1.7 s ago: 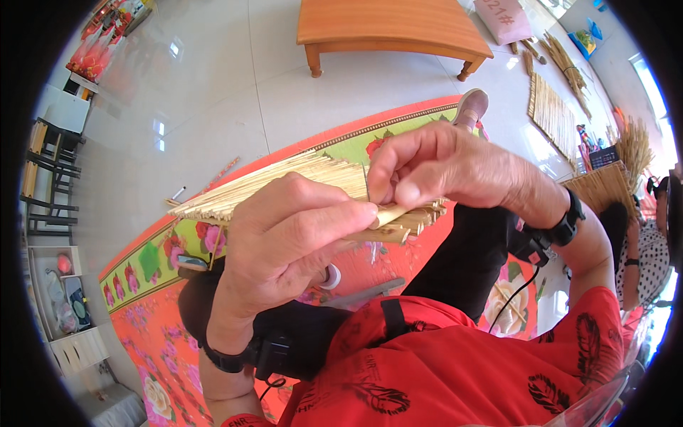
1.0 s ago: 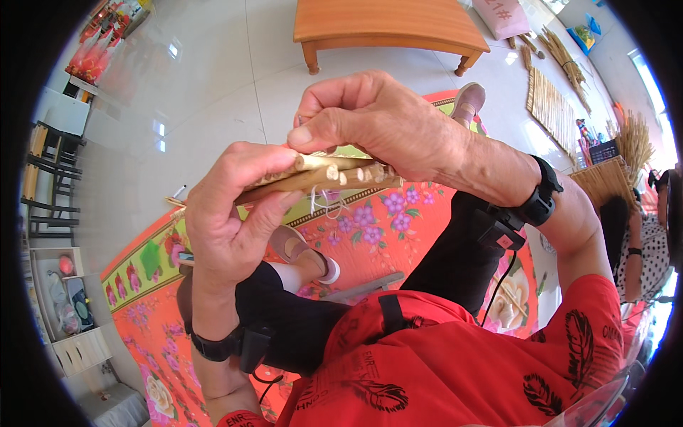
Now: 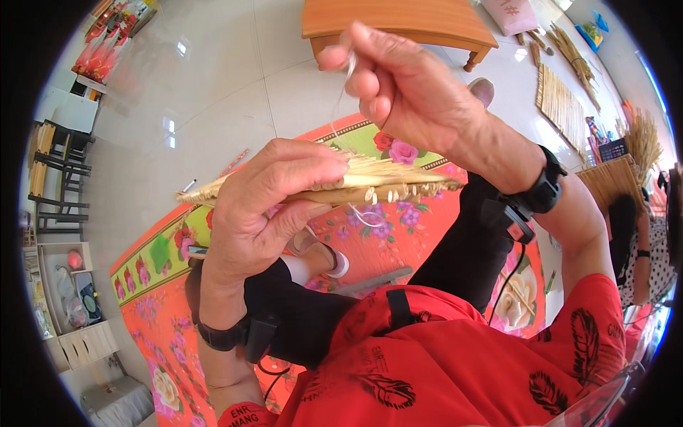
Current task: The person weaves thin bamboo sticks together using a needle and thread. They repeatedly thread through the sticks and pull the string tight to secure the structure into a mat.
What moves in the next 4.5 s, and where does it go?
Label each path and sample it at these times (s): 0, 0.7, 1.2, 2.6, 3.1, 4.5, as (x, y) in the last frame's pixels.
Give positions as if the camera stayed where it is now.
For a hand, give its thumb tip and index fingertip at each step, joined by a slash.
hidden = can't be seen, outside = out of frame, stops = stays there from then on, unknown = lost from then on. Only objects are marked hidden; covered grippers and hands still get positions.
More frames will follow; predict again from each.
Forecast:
woven bamboo stick mat: (347, 179) (334, 157) (332, 159) (321, 160) (326, 191) (305, 205)
needle with white thread: (351, 64) (346, 61) (341, 65) (337, 79) (389, 119) (355, 252)
left hand: (332, 208)/(331, 165) (320, 183)/(327, 146) (327, 180)/(326, 149) (353, 218)/(345, 179) (340, 259)/(340, 246) (326, 305)/(341, 280)
right hand: (363, 21)/(356, 53) (351, 70)/(358, 61) (346, 72)/(351, 63) (350, 84)/(350, 75) (397, 104)/(396, 105) (389, 266)/(368, 261)

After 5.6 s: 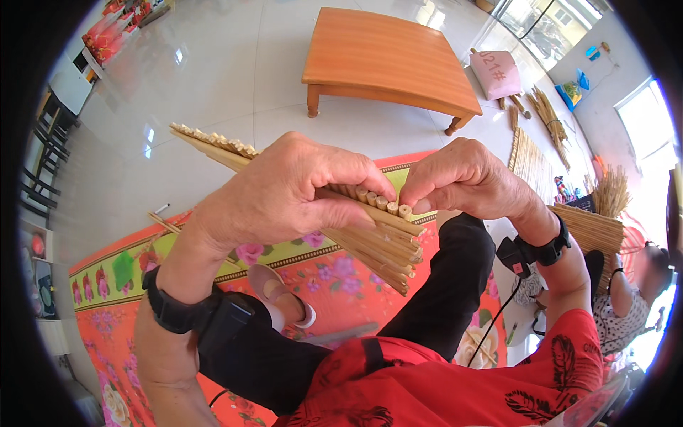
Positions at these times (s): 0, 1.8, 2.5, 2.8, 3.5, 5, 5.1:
woven bamboo stick mat: (347, 226) (321, 257) (334, 253) (337, 253) (342, 247) (306, 249) (407, 220)
needle with white thread: hidden hidden hidden (401, 264) (415, 260) (420, 252) (423, 265)
left hand: (366, 222)/(380, 198) (351, 301)/(379, 278) (360, 282)/(377, 257) (357, 283)/(378, 258) (364, 275)/(380, 246) (406, 235)/(417, 211) (406, 256)/(422, 235)
right hand: (419, 211)/(409, 206) (415, 279)/(393, 278) (409, 273)/(402, 271) (416, 269)/(407, 259) (410, 281)/(406, 247) (436, 259)/(421, 250) (444, 270)/(429, 266)

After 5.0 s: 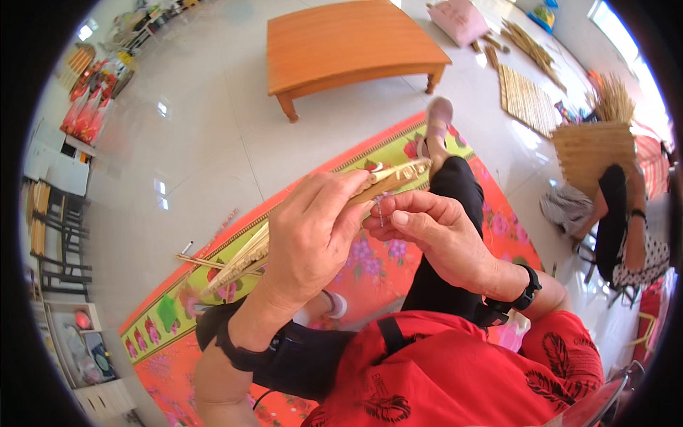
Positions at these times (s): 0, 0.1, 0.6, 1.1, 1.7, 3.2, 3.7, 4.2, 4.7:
woven bamboo stick mat: (267, 240) (356, 188) (369, 218) (378, 197) (368, 201) (310, 157) (305, 157) stops
needle with white thread: (380, 215) (388, 227) (411, 242) (428, 253) (404, 245) (436, 221) (466, 161) (293, 166) (283, 171)
left hand: (359, 202)/(357, 177) (369, 223)/(371, 197) (387, 244)/(396, 225) (364, 227)/(364, 204) (375, 240)/(382, 217) (280, 163)/(263, 145) (266, 166)/(249, 152) (262, 172)/(245, 155) (270, 173)/(246, 157)
right hand: (397, 217)/(382, 212) (410, 226)/(394, 226) (412, 250)/(409, 255) (444, 260)/(441, 253) (418, 254)/(405, 255) (451, 226)/(441, 233) (454, 171)/(461, 169) (322, 165)/(331, 167) (314, 178)/(300, 156)

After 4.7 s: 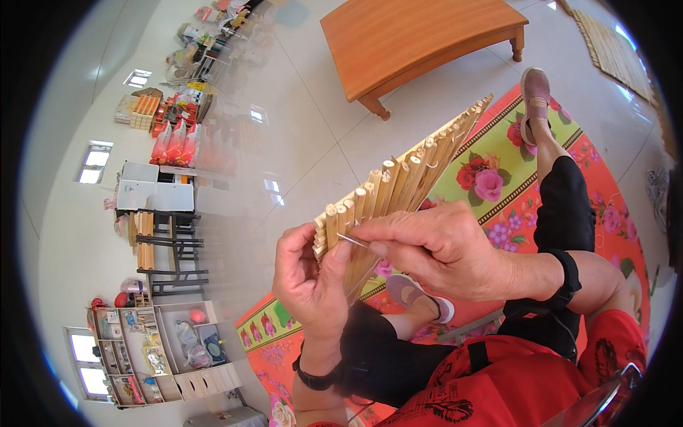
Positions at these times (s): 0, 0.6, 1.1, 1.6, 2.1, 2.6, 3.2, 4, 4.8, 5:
woven bamboo stick mat: (384, 201) (389, 198) (393, 197) (399, 184) (381, 231) (382, 233) (419, 269) (422, 277) stops
needle with white thread: (353, 241) (361, 239) (367, 239) (380, 233) (384, 246) (381, 240) (473, 313) (465, 318) stops
left hand: (342, 243)/(316, 225) (349, 238)/(324, 224) (355, 241)/(334, 232) (360, 261)/(330, 233) unknown
right hand: (383, 253)/(364, 232) (389, 257)/(366, 229) (398, 256)/(376, 232) (398, 234)/(393, 233) (395, 245)/(400, 251) (393, 240)/(395, 244) (484, 315)/(485, 304) outside unknown

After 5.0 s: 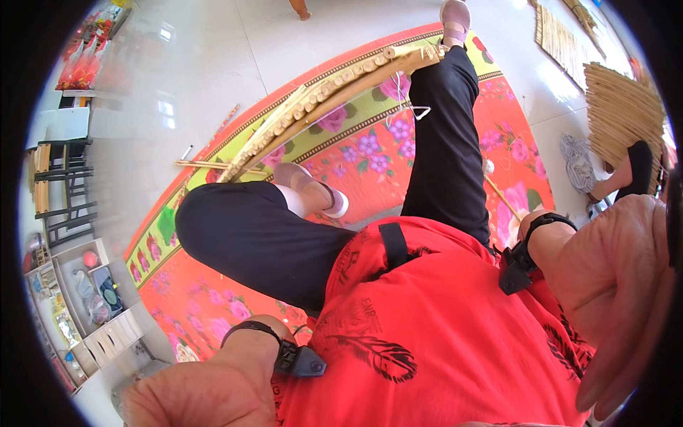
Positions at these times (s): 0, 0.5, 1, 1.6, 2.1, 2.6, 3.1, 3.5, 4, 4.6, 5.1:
woven bamboo stick mat: (326, 100) (326, 100) (326, 100) (326, 100) (326, 100) (362, 74) (368, 68) stops
needle with white thread: (400, 90) (400, 90) (400, 90) (400, 90) (400, 90) (431, 105) (437, 105) (436, 107) (439, 109) (438, 104) (442, 110)

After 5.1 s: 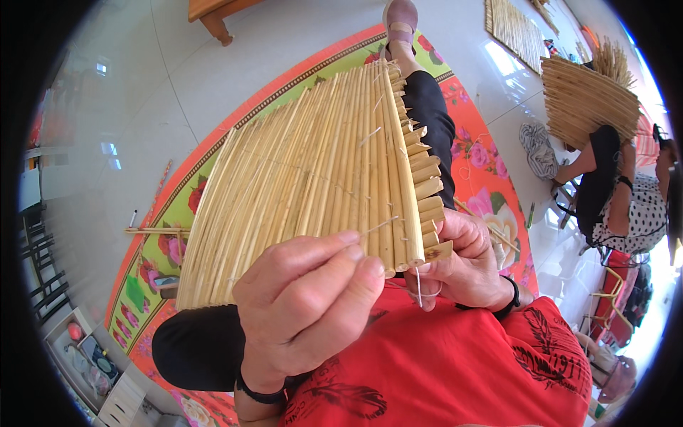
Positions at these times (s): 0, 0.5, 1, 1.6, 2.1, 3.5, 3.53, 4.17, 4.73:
woven bamboo stick mat: (312, 181) (311, 185) (302, 198) (298, 198) (302, 224) (330, 223) (331, 224) (334, 227) (291, 257)
needle with white thread: (418, 285) (421, 278) (415, 276) (419, 280) (428, 287) (429, 282) (429, 283) (404, 298) (368, 316)
left hand: (361, 269)/(376, 267) (362, 265)/(375, 260) (360, 262)/(370, 257) (356, 254)/(370, 253) (379, 270)/(396, 267) (398, 279)/(414, 267) (398, 279)/(413, 267) (395, 284)/(413, 271) (341, 310)/(353, 308)
right hand: (417, 262)/(406, 240) (414, 248)/(403, 240) (417, 249)/(417, 248) (414, 235)/(401, 234) (455, 217)/(418, 245) (439, 240)/(420, 271) (437, 243)/(418, 272) (445, 238)/(413, 265) (379, 295)/(364, 279)

